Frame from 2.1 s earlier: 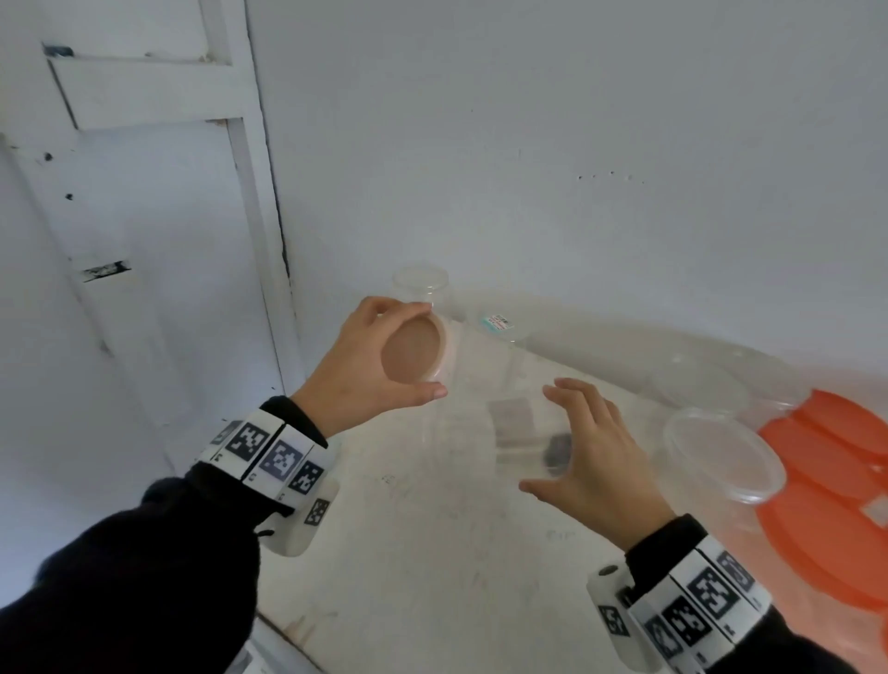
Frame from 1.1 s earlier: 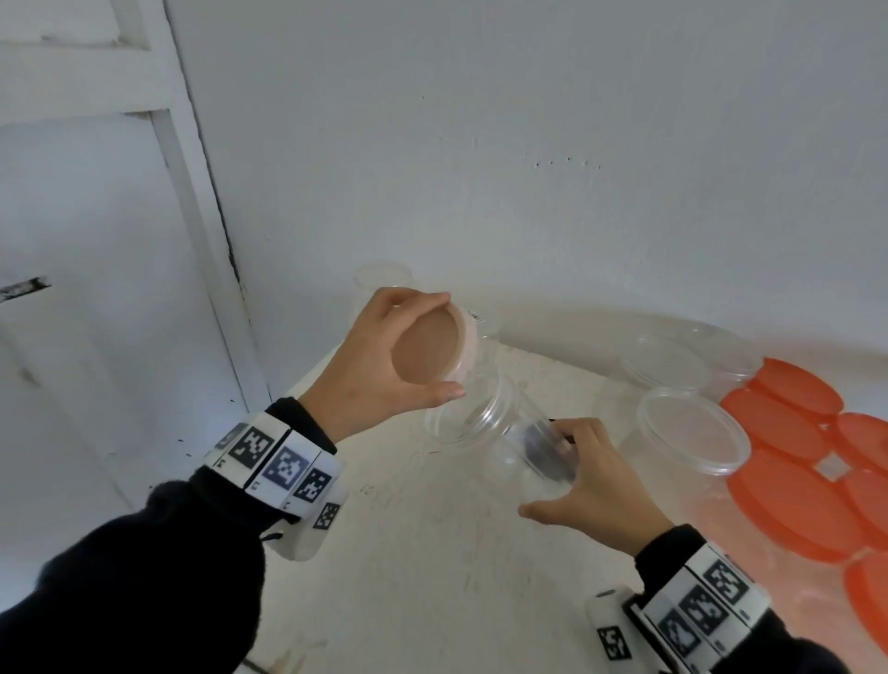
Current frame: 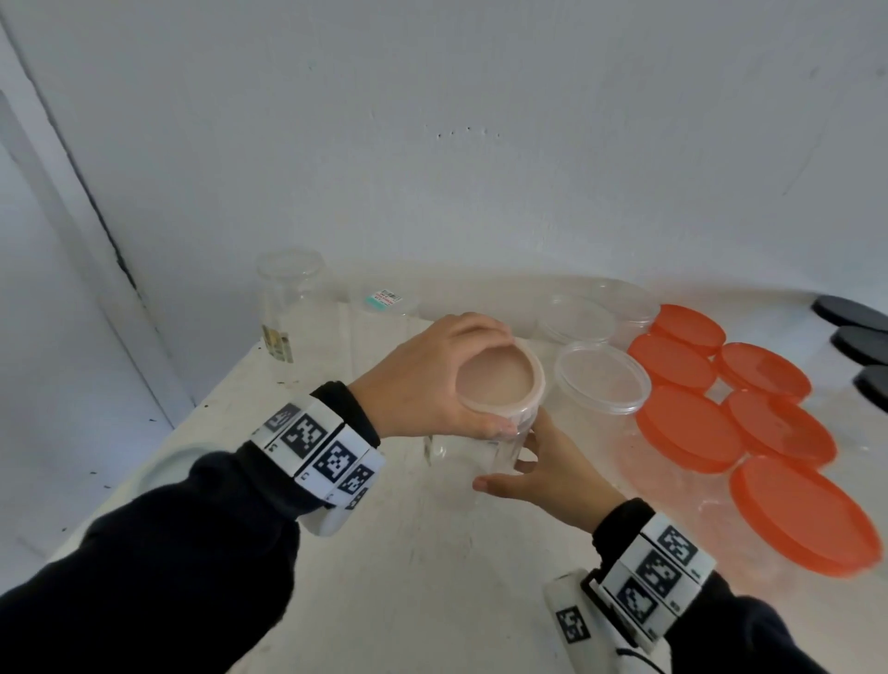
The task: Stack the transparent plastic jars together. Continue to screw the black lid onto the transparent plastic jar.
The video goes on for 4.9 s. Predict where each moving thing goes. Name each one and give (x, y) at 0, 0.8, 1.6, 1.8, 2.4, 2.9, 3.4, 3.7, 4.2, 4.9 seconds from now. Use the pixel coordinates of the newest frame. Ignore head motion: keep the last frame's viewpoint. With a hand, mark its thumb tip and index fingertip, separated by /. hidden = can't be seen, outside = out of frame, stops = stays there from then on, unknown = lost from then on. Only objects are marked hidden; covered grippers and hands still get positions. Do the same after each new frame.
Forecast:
pink lid: (499, 379) (476, 385) (476, 393) (472, 394) (472, 402) (477, 395) (517, 240) (476, 208) (416, 222) (389, 241)
plain transparent jar: (475, 442) (469, 438) (463, 444) (463, 444) (464, 450) (465, 446) (490, 281) (456, 254) (403, 262) (386, 275)
left hand: (520, 428)/(520, 336) (506, 455)/(468, 351) (488, 460)/(479, 365) (485, 455)/(476, 366) (488, 462)/(480, 365) (467, 457)/(472, 362) (334, 239)/(321, 212) (342, 284)/(332, 269) (337, 289)/(334, 272) (335, 282)/(334, 273)
right hand: (470, 483)/(492, 399) (470, 415)/(424, 331) (480, 446)/(425, 353) (468, 440)/(420, 353) (445, 440)/(421, 364) (442, 429)/(426, 353) (485, 261)/(489, 202) (453, 222)/(461, 172) (395, 232)/(402, 195) (370, 256)/(375, 222)

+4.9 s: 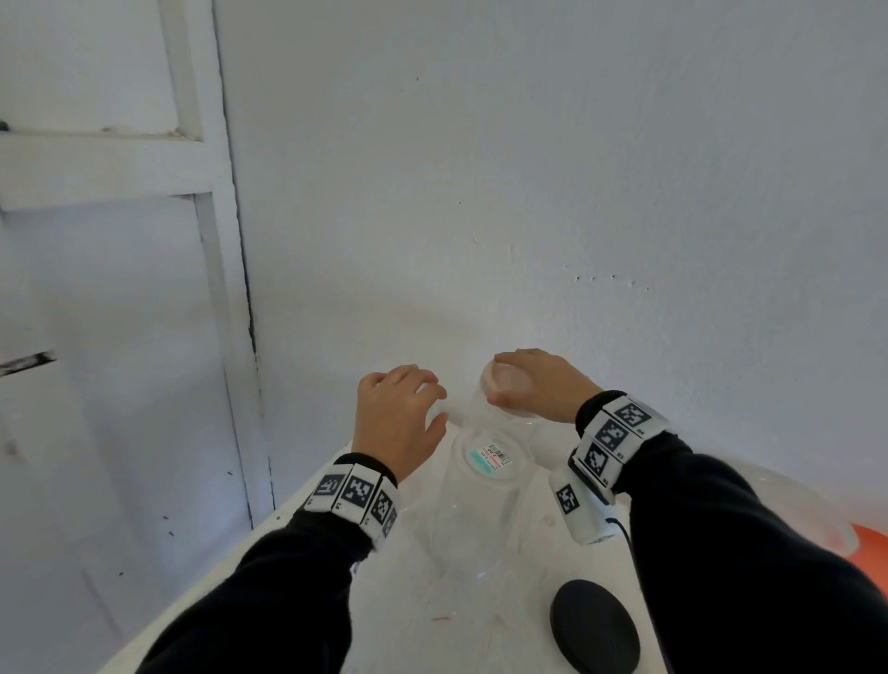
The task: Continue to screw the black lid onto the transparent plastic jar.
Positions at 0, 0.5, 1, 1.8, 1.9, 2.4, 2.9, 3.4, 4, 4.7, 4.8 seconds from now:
plain transparent jar: (494, 417) (490, 412) (499, 441) stops
pale blue-grey lid: hidden hidden hidden (237, 657) (238, 660) (196, 639) (203, 610) outside outside outside outside
transparent jar with colourful label: (394, 455) (394, 455) (394, 455) (380, 462) (377, 468) (352, 496) (399, 571) (547, 651) (611, 645) (559, 632) (561, 631)
left hand: (440, 418)/(440, 406) (449, 415)/(444, 404) (387, 396)/(389, 377) outside/(305, 573) outside/(297, 576) (242, 648)/(266, 538) (266, 597)/(273, 485) (425, 590)/(431, 455) (573, 656)/(573, 493) (574, 645)/(585, 524) (575, 645)/(586, 522)
right hand: (482, 397)/(493, 355) (493, 397)/(502, 358) (436, 348)/(455, 310) (361, 441)/(368, 369) (359, 459)/(362, 381) (354, 530)/(341, 412) (417, 670)/(482, 512) outside/(605, 641) outside/(615, 658) outside/(570, 599) outside/(566, 600)

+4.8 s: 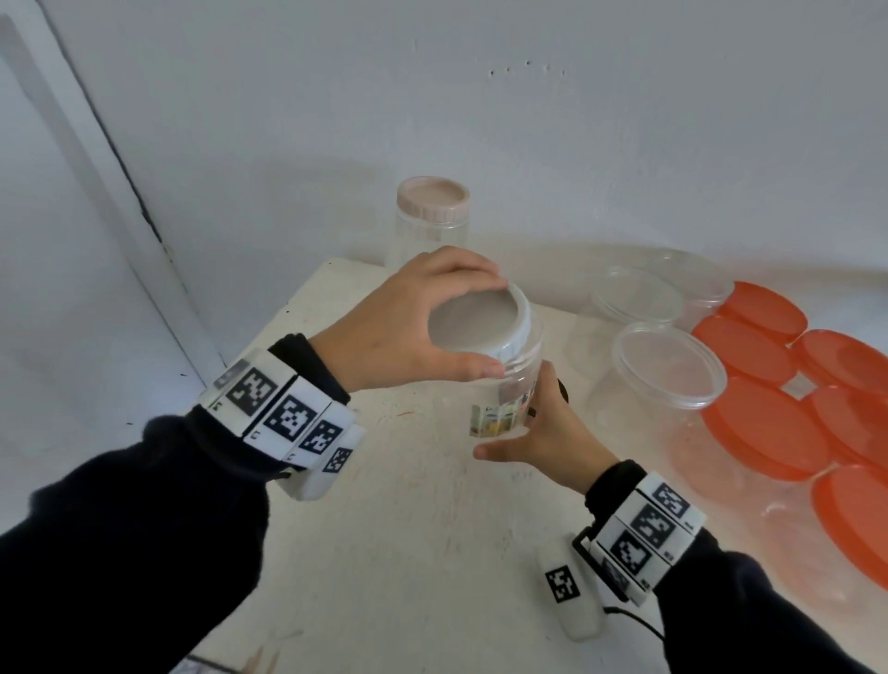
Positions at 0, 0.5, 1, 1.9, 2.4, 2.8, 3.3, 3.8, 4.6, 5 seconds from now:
pale blue-grey lid: (481, 320) (508, 330) (493, 324) (481, 333) (484, 342) (483, 337) (491, 350) (523, 338) (559, 206) (519, 225)
transparent jar with colourful label: (502, 392) (502, 399) (494, 391) (483, 395) (485, 399) (485, 397) (489, 409) (509, 401) (538, 256) (513, 268)
left hand: (503, 362)/(509, 282) (526, 372)/(541, 298) (505, 406)/(464, 269) (491, 395)/(487, 303) (493, 397)/(485, 309) (491, 398)/(488, 311) (495, 415)/(494, 325) (492, 407)/(492, 320) (476, 269)/(465, 247) (474, 268)/(464, 250)
right hand: (473, 450)/(505, 369) (468, 451)/(494, 363) (508, 367)/(527, 272) (493, 385)/(420, 314) (495, 396)/(425, 316) (467, 386)/(417, 301) (457, 389)/(433, 307) (493, 370)/(467, 292) (525, 219)/(546, 161) (488, 237)/(509, 187)

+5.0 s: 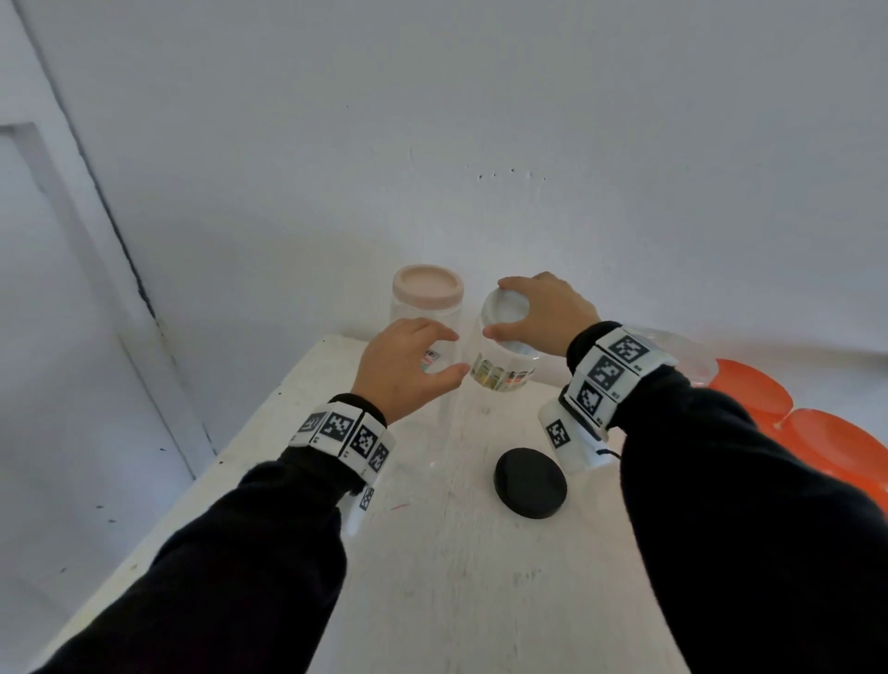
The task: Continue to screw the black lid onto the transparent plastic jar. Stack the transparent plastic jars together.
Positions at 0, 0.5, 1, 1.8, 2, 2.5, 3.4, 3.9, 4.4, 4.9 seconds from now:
pale blue-grey lid: (509, 314) (492, 304) (495, 301) (502, 303) stops
tall transparent jar with teal sticker: (426, 414) (426, 414) (424, 402) (449, 401) (495, 401) (720, 370) (696, 381) (584, 397) (526, 450) (520, 484)
black lid: (530, 482) (530, 482) (530, 482) (530, 482) (530, 482) (530, 482) (538, 490) (458, 442) (409, 408) (466, 427)
left hand: (468, 364)/(458, 339) (466, 361)/(456, 337) (470, 360)/(453, 325) (458, 434)/(437, 350) (492, 428)/(470, 335) (535, 479)/(534, 412) (529, 518)/(542, 455) (464, 479)/(470, 401) (424, 442)/(411, 354) (473, 455)/(464, 369)
right hand: (480, 327)/(499, 278) (485, 354)/(504, 280) (481, 347)/(515, 276) (455, 419)/(435, 317) (508, 414)/(469, 321) (704, 409)/(741, 309) (647, 425)/(686, 352) (542, 438)/(583, 377) (489, 504)/(525, 443) (493, 524)/(526, 449)

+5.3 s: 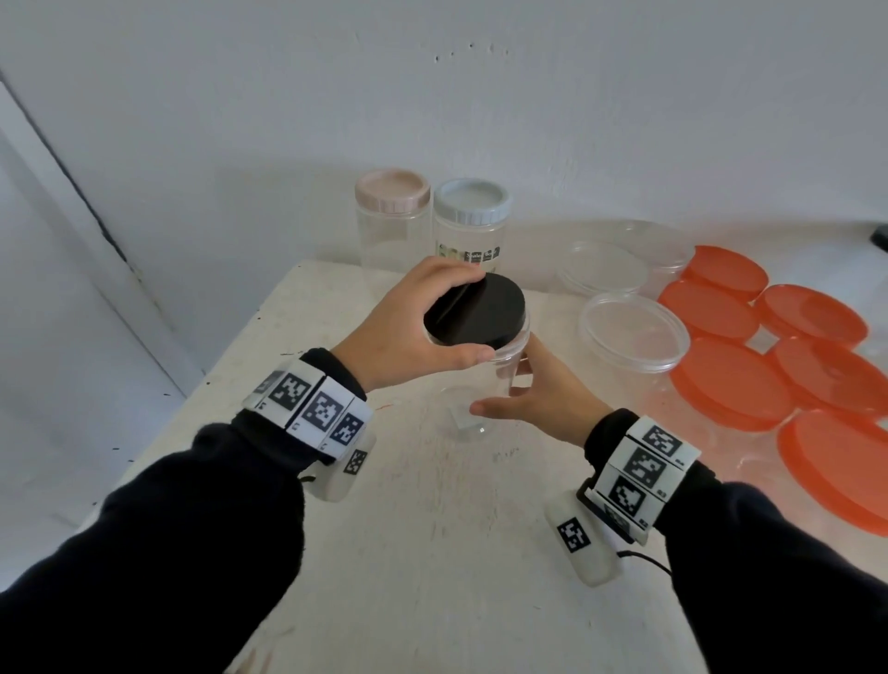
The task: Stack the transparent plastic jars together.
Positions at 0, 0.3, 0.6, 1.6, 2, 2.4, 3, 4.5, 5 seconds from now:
tall transparent jar with teal sticker: (481, 372) (481, 377) (476, 374) (465, 381) (466, 381) (465, 384) (465, 387) stops
black lid: (476, 311) (484, 314) (481, 313) (469, 325) (474, 322) (469, 326) (468, 330) (469, 335) (474, 336)
left hand: (491, 344)/(485, 270) (504, 348)/(497, 272) (484, 380)/(444, 259) (489, 383)/(480, 309) (492, 383)/(474, 302) (498, 390)/(482, 312) stops
right hand: (467, 401)/(488, 338) (466, 405)/(489, 336) (493, 375)/(522, 259) (497, 363)/(417, 323) (427, 346)/(448, 298) (482, 372)/(415, 314) (485, 380)/(415, 323) (476, 390)/(422, 317) (482, 391)/(418, 326)

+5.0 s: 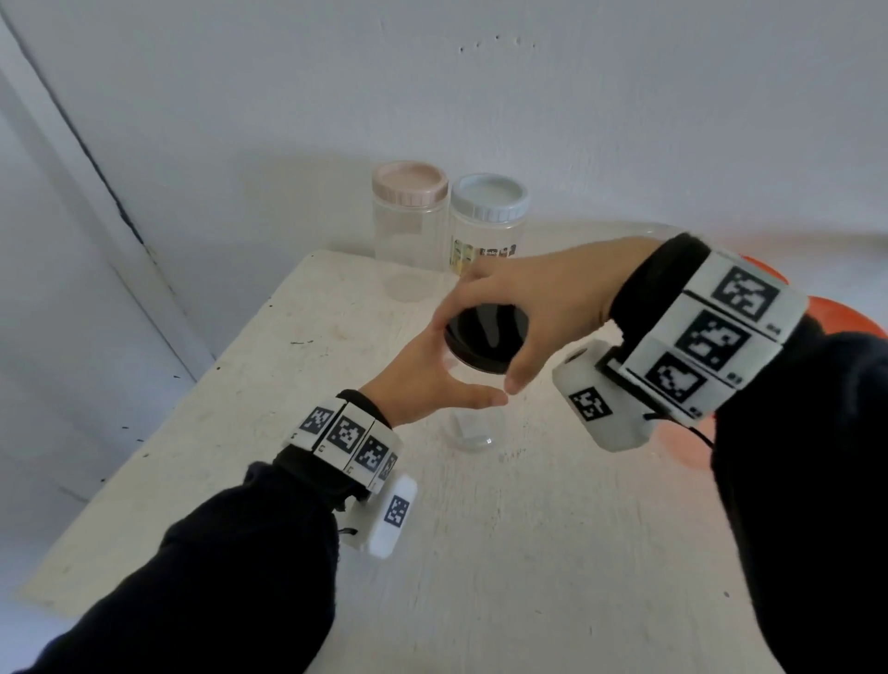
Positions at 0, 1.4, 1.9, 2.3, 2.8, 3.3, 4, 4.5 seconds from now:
tall transparent jar with teal sticker: (477, 391) (490, 408) (576, 478) (857, 612) outside outside outside outside
black lid: (487, 335) (499, 351) (588, 414) (872, 535) outside outside outside outside
left hand: (502, 393)/(494, 313) (518, 408)/(498, 320) (602, 483)/(571, 366) (761, 559)/(758, 473) outside outside outside outside
right hand: (493, 391)/(430, 321) (461, 382)/(442, 312) (549, 450)/(510, 364) (847, 604)/(737, 470) outside outside outside outside

